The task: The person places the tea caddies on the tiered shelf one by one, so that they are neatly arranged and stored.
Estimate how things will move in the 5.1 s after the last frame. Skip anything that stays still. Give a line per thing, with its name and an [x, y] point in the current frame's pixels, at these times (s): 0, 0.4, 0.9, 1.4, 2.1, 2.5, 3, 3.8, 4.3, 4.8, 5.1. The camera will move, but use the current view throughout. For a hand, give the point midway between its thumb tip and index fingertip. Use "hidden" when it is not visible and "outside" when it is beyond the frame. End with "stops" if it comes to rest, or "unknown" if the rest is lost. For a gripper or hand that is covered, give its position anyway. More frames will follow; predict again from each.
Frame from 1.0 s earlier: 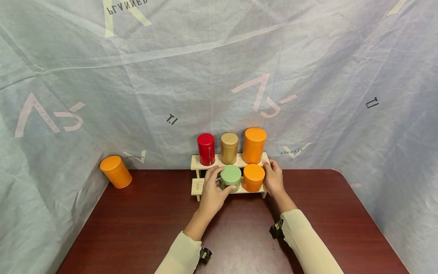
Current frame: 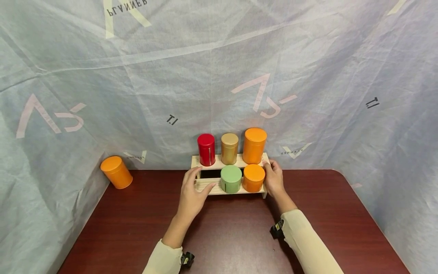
left hand: [211, 176] [199, 175] [184, 175] [173, 174] [157, 174] [149, 173] [134, 174] [116, 170] [114, 169] [115, 168] [121, 168]

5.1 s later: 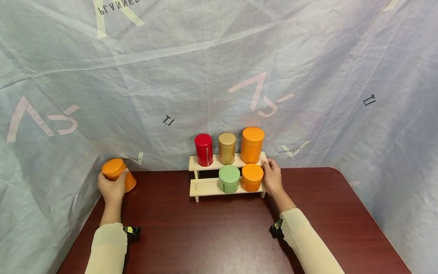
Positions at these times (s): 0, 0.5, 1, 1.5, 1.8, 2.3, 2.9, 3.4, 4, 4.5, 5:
tall orange tea caddy: [119, 175] [136, 174] [148, 174] [160, 175] [169, 177] [179, 178] [194, 178] [202, 177] stops
left hand: [118, 170] [130, 167] [143, 165] [157, 167] [168, 169] [180, 172] [196, 174] [204, 174] [207, 172] stops

